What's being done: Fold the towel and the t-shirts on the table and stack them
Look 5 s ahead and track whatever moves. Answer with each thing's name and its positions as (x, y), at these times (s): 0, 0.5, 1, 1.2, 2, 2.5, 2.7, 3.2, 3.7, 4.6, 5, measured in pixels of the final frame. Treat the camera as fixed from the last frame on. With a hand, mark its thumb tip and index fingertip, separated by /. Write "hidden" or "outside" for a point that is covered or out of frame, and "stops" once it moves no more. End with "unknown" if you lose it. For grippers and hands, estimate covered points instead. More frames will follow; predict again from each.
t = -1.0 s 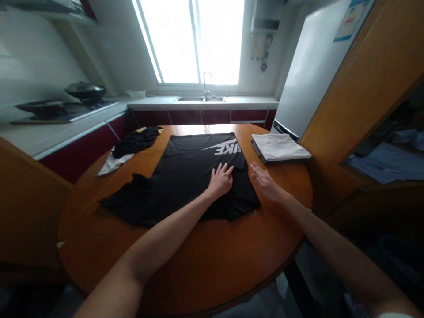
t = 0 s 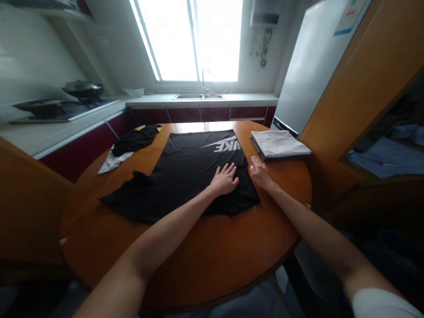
left hand: (238, 178)/(238, 167) (241, 180)/(239, 168) (232, 171)/(235, 162) (218, 165)/(222, 154) (238, 178)/(238, 168) (238, 178)/(237, 168) (238, 177)/(238, 168) (229, 162)/(231, 154) (142, 166)/(145, 160) (119, 188)/(119, 190) (164, 170)/(167, 172)
right hand: (251, 166)/(250, 157) (244, 168)/(243, 159) (244, 170)/(241, 161) (246, 169)/(243, 158) (240, 176)/(240, 166) (241, 182)/(238, 171) (245, 201)/(239, 185) (255, 172)/(249, 163) (223, 169)/(224, 161) (225, 168)/(224, 163) (224, 171)/(223, 167)

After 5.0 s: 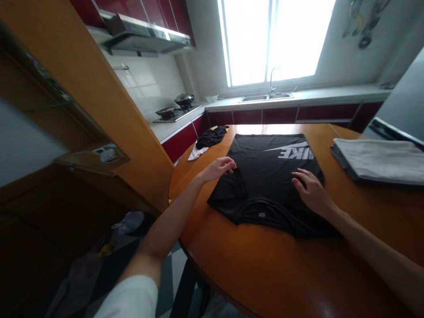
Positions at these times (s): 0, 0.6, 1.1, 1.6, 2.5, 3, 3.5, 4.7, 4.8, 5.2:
left hand: (234, 166)/(236, 167) (234, 177)/(234, 167) (238, 175)/(238, 166) (240, 180)/(238, 170) (235, 168)/(236, 162) (232, 187)/(238, 170) (240, 183)/(242, 171) (232, 168)/(229, 163) (231, 167)/(228, 163) (218, 160)/(217, 155)
right hand: (294, 179)/(290, 174) (281, 188)/(276, 185) (375, 161)/(361, 156) (343, 164)/(331, 162) (374, 160)/(345, 160) (358, 163)/(335, 164) (357, 161)/(336, 164) (351, 162)/(334, 164) stops

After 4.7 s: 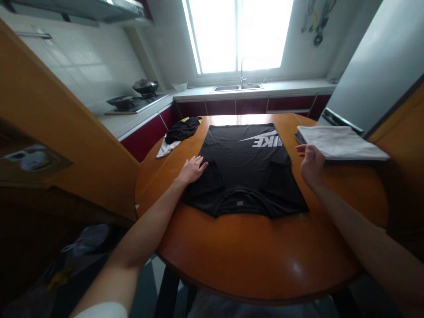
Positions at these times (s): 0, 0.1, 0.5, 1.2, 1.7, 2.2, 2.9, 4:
left hand: (207, 162)/(204, 158) (206, 162)/(203, 158) (192, 155)/(190, 150) (221, 176)/(218, 163) (217, 171)/(213, 160) (216, 168)/(215, 158) (224, 177)/(218, 163) (203, 198)/(210, 194)
right hand: (310, 147)/(298, 150) (311, 146)/(298, 150) (312, 147)/(299, 149) (309, 148)/(296, 151) (309, 147)/(296, 150) (309, 147)/(297, 149) (259, 178)/(260, 166) (288, 198)/(285, 198)

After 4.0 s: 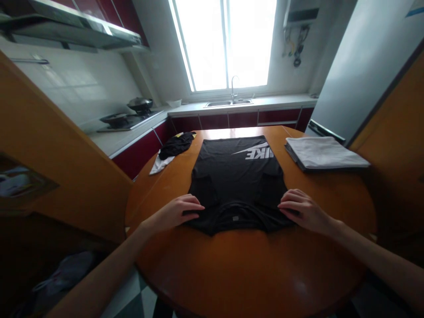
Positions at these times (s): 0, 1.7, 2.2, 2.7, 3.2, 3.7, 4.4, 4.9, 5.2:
black Nike t-shirt: (236, 182) (237, 184) (239, 196) (237, 177) (235, 173) stops
left hand: (198, 215)/(205, 211) (180, 222)/(191, 221) (173, 237)/(181, 241) (190, 180)/(191, 179) (195, 173)/(194, 173) (198, 169)/(197, 170) (198, 172)/(197, 173) (200, 170)/(198, 166) (220, 184)/(220, 171)
right hand: (282, 210)/(279, 210) (300, 223)/(291, 223) (316, 229)/(309, 234) (280, 167)/(279, 167) (272, 163)/(272, 165) (268, 159)/(268, 160) (267, 162)/(267, 163) (269, 161)/(269, 160) (248, 174)/(247, 164)

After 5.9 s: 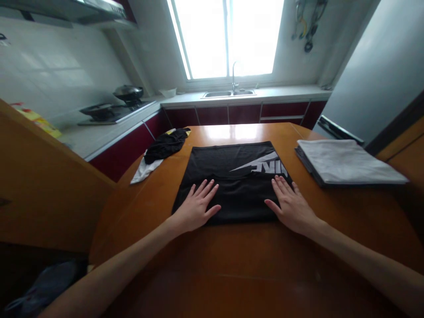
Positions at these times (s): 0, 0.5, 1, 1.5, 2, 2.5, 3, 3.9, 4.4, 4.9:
black Nike t-shirt: (235, 183) (235, 183) (235, 183) (235, 183) (235, 183) (235, 183) (235, 183) (237, 183) (239, 212) (242, 270)
left hand: (222, 205)/(222, 185) (240, 211)/(247, 192) (242, 214)/(245, 191) (202, 209)/(202, 191) (203, 208)/(204, 190) (201, 209)/(202, 191) (187, 221)/(195, 204) (177, 220)/(184, 219) (158, 265)/(166, 264) (107, 310)/(109, 289)
right hand: (263, 199)/(268, 179) (245, 211)/(249, 188) (279, 210)/(283, 188) (278, 210)/(283, 191) (271, 211)/(270, 190) (271, 211)/(279, 190) (288, 216)/(283, 199) (302, 209)/(293, 208) (330, 253)/(318, 250) (368, 264)/(352, 250)

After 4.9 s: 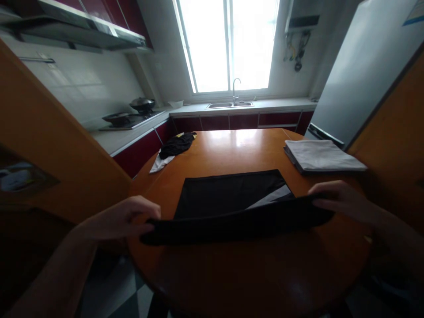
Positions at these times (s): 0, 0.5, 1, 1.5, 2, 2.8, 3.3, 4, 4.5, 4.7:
black Nike t-shirt: (235, 210) (236, 196) stops
left hand: (154, 224)/(150, 221) (195, 179)/(194, 182) (196, 177)/(194, 179) (211, 177)/(212, 170) (239, 193)/(239, 180) (235, 186)/(234, 175) (214, 177)/(214, 176) (196, 177)/(192, 179) (232, 186)/(231, 176) (238, 191)/(236, 180)
right hand: (312, 202)/(309, 202) (271, 170)/(271, 171) (271, 170)/(271, 170) (262, 176)/(259, 170) (268, 194)/(271, 181) (243, 185)/(243, 175) (251, 179)/(254, 170) (267, 173)/(269, 165) (247, 180)/(246, 169) (240, 188)/(239, 177)

